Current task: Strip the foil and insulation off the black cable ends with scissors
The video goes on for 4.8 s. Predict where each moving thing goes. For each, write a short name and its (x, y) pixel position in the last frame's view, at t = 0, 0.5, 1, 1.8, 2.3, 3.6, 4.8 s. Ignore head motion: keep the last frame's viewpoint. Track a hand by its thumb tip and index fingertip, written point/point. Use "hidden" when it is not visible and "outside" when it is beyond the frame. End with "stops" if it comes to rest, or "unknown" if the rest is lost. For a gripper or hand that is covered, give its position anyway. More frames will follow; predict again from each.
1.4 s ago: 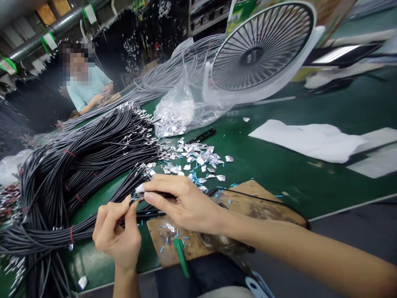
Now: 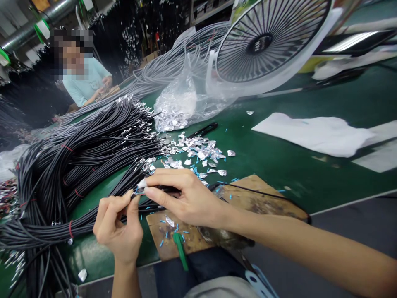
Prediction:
small black thread snips: (164, 190) (163, 190) (165, 189) (167, 191) (164, 183) (187, 153) (170, 179)
black cable: (123, 212) (123, 212) (123, 212) (133, 197) (127, 210) (122, 211) (126, 211)
left hand: (131, 198)/(133, 197) (132, 197)/(133, 196) (132, 197)/(133, 195) (128, 193)/(137, 211) (139, 195)/(144, 199) (136, 196)/(141, 202) (139, 196)/(139, 204)
right hand: (145, 187)/(138, 192) (144, 188)/(137, 192) (144, 186)/(137, 194) (146, 185)/(138, 188) (141, 188)/(150, 191) (158, 161)/(167, 177) (149, 182)/(157, 194)

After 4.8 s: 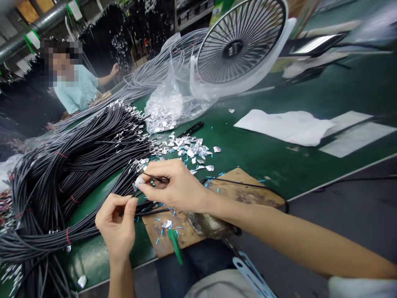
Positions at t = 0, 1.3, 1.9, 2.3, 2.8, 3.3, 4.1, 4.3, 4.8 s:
small black thread snips: (159, 178) (158, 179) (156, 175) (157, 175) (157, 179) (157, 193) (157, 178) (157, 204) (161, 177)
black cable: (120, 212) (120, 211) (121, 211) (121, 211) (120, 211) (122, 209) (125, 210) (128, 208) (124, 209)
left hand: (133, 197)/(133, 205) (132, 196)/(133, 204) (128, 197)/(136, 207) (128, 196)/(134, 209) (129, 196)/(134, 203) (134, 196)/(133, 203) (138, 195)/(142, 200) (144, 195)/(147, 196) (135, 196)/(138, 204)
right hand: (140, 183)/(148, 194) (140, 185)/(145, 195) (134, 190)/(140, 194) (136, 189)/(140, 197) (134, 190)/(144, 198) (141, 189)/(144, 199) (138, 182)/(144, 190) (148, 188)/(144, 194) (137, 185)/(153, 192)

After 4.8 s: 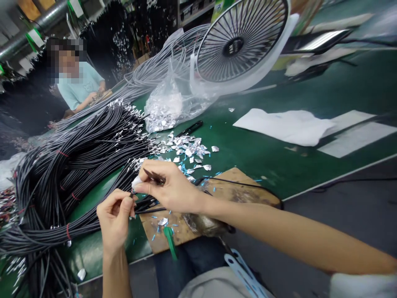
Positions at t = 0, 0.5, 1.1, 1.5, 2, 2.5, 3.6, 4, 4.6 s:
small black thread snips: (156, 176) (153, 187) (146, 183) (152, 188) (152, 188) (153, 188) (156, 178) (149, 187) (149, 190)
black cable: (120, 206) (120, 209) (108, 207) (111, 206) (111, 206) (113, 205) (119, 204) (120, 206) (118, 208)
left hand: (131, 194)/(134, 202) (125, 195)/(128, 195) (115, 196)/(119, 198) (118, 196)/(119, 197) (118, 194)/(119, 196) (122, 193)/(120, 194) (129, 193)/(130, 197) (131, 196)/(133, 195) (132, 192)/(135, 194)
right hand: (133, 183)/(148, 190) (136, 185)/(144, 197) (133, 183)/(123, 180) (131, 186)/(126, 195) (132, 185)/(126, 194) (133, 184)/(126, 187) (139, 183)/(142, 192) (138, 185)/(139, 193) (143, 189)/(146, 197)

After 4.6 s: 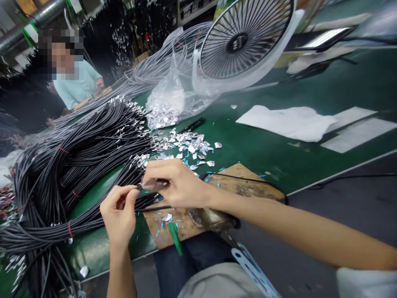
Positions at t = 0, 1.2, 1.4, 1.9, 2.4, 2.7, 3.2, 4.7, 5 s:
small black thread snips: (155, 185) (161, 163) (153, 163) (163, 169) (158, 180) (161, 185) (163, 178) (160, 151) (151, 169)
black cable: hidden hidden hidden hidden hidden hidden hidden (121, 186) (125, 196)
left hand: (137, 187)/(140, 189) (137, 189)/(139, 192) (136, 190)/(140, 193) (136, 188)/(139, 192) (134, 187)/(140, 195) (137, 188)/(141, 195) (138, 187)/(141, 191) (126, 182)/(117, 171) (131, 188)/(134, 177)
right hand: (149, 183)/(152, 191) (147, 181)/(153, 186) (144, 184)/(149, 187) (141, 183)/(132, 178) (144, 181)/(127, 165) (147, 184)/(128, 171) (149, 179)/(131, 166) (148, 153)/(136, 153) (137, 169)/(134, 173)

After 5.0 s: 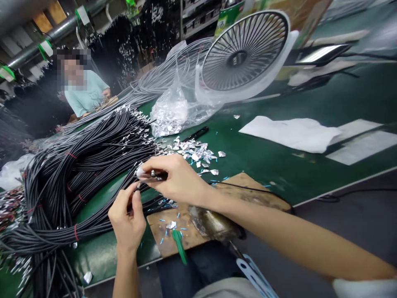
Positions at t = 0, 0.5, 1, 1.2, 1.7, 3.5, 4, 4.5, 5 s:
small black thread snips: (156, 175) (161, 192) (160, 186) (163, 184) (162, 183) hidden (167, 189) (152, 186) (152, 174)
black cable: (130, 201) (130, 200) (130, 201) (130, 204) (126, 204) (140, 212) (127, 207) (124, 206) (129, 209)
left hand: (136, 193)/(139, 183) (133, 190)/(136, 185) (133, 190)/(138, 192) (134, 193)/(143, 200) (128, 188)/(134, 209) (162, 204)/(151, 227) (141, 197)/(140, 201) (137, 194)/(139, 196) (140, 198)/(139, 202)
right hand: (142, 175)/(140, 179) (155, 183)/(151, 192) (150, 179)/(146, 185) (149, 180)/(138, 181) (145, 186)/(135, 186) (159, 206)/(171, 213) (157, 214)/(162, 220) (143, 189)/(140, 194) (144, 190)/(149, 195)

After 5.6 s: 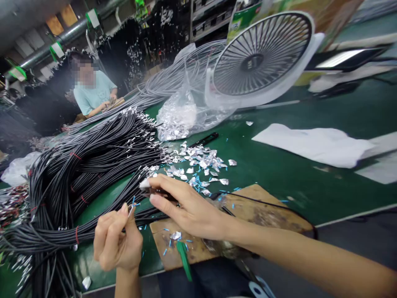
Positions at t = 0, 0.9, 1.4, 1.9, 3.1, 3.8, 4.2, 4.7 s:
small black thread snips: (164, 195) (168, 200) (169, 199) (170, 190) (169, 177) (162, 183) (163, 192) (166, 189)
black cable: (125, 224) (130, 226) (130, 218) (129, 215) (131, 216) (124, 217) (129, 206) (128, 210)
left hand: (132, 208)/(127, 211) (138, 208)/(133, 211) (139, 205)/(141, 208) (139, 202)/(142, 211) (145, 204)/(145, 212) (136, 203)/(140, 212) (141, 201)/(133, 192) (138, 202)/(133, 202)
right hand: (148, 196)/(139, 190) (149, 200)/(144, 206) (151, 195)/(143, 199) (148, 188)/(150, 192) (144, 194)/(159, 203) (143, 185)/(149, 195) (150, 192)/(150, 199) (143, 188)/(153, 197)

